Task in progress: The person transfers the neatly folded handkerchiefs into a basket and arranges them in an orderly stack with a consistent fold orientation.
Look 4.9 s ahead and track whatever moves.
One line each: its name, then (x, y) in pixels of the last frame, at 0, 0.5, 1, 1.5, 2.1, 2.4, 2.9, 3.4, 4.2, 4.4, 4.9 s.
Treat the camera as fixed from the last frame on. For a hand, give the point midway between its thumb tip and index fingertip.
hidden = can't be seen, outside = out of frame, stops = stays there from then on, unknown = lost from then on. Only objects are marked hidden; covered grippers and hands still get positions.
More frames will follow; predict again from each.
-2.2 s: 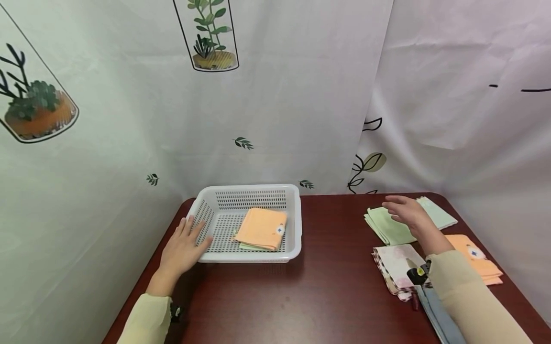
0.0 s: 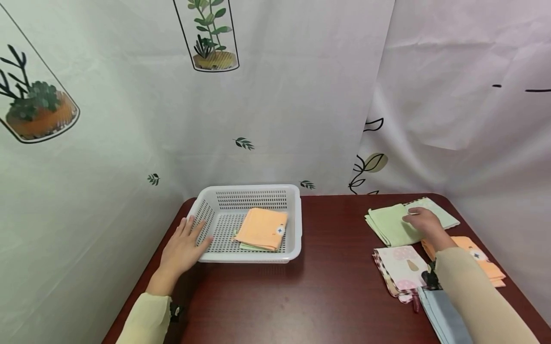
light green folded handkerchief: (393, 226) (390, 225) (389, 225) (391, 222) (395, 218) (397, 214) (394, 210) (392, 208) (382, 206) (380, 206) (374, 205)
right hand: (410, 216) (408, 219) (408, 222) (408, 215) (406, 210) (404, 206) (404, 201) (400, 198) (390, 196) (388, 196) (379, 196)

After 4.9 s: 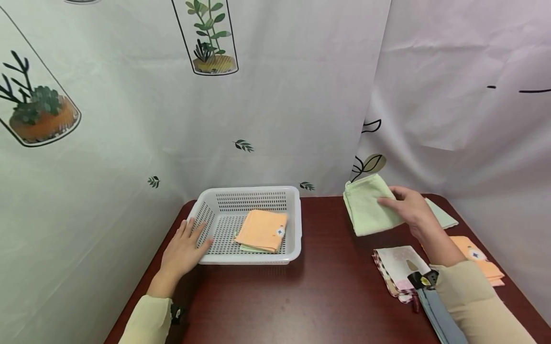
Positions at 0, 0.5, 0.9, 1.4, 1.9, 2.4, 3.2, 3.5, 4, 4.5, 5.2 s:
light green folded handkerchief: (372, 205) (363, 204) (356, 204) (348, 202) (338, 201) (330, 201) (316, 199) (312, 199) (306, 200) (297, 202) (287, 206)
right hand: (378, 196) (369, 196) (362, 195) (354, 193) (345, 193) (335, 192) (321, 190) (316, 191) (309, 192) (299, 194) (288, 199)

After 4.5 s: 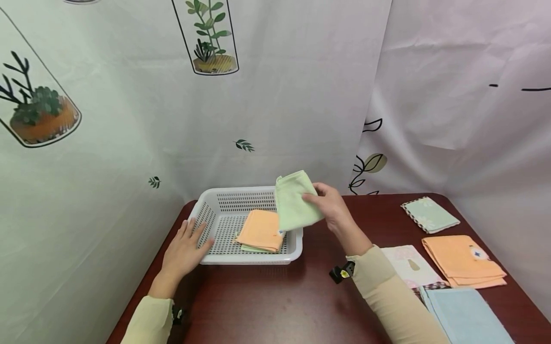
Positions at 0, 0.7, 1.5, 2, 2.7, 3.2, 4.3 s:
light green folded handkerchief: (298, 202) (288, 206) (279, 206) (273, 206) (266, 210) (260, 214) (253, 225)
right hand: (300, 194) (289, 198) (280, 198) (273, 198) (265, 202) (260, 204) (255, 216)

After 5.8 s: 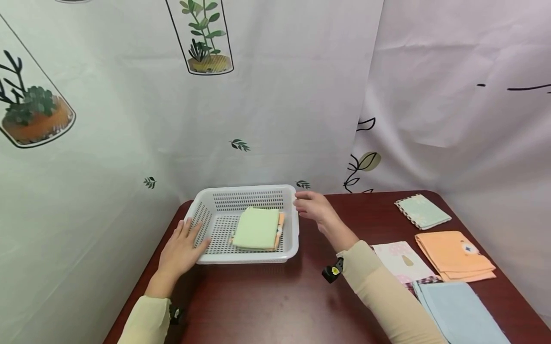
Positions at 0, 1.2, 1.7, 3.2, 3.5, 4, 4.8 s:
right hand: (291, 199) (311, 200) (324, 201) (355, 204) (362, 206) (369, 214) (385, 226)

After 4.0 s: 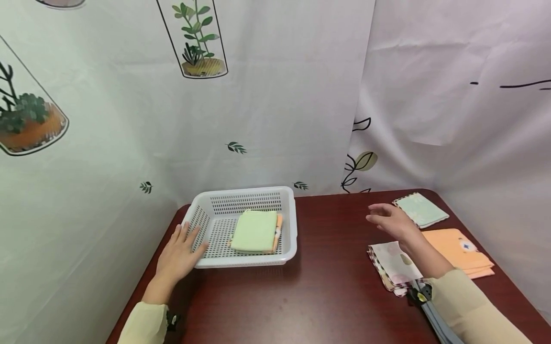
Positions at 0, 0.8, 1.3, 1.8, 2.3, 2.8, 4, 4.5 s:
white and pink handkerchief with checkered trim: (395, 266) (395, 266) (395, 266) (395, 266) (395, 266) (395, 266) (396, 261) (399, 253)
right hand: (366, 214) (383, 225) (391, 231) (401, 235) (410, 239) (413, 243) (410, 257) (409, 248)

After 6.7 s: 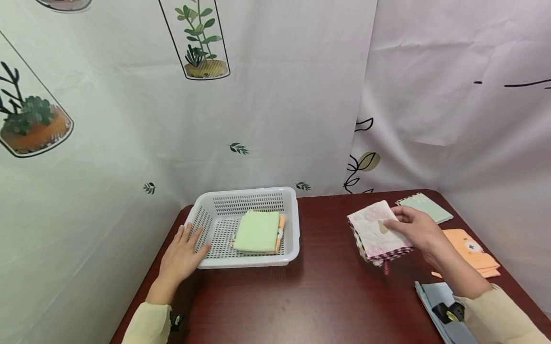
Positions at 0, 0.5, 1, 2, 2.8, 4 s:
white and pink handkerchief with checkered trim: (379, 231) (369, 226) (361, 224) (344, 218) (330, 215) (314, 209)
right hand: (384, 219) (373, 214) (365, 211) (348, 206) (335, 203) (317, 198)

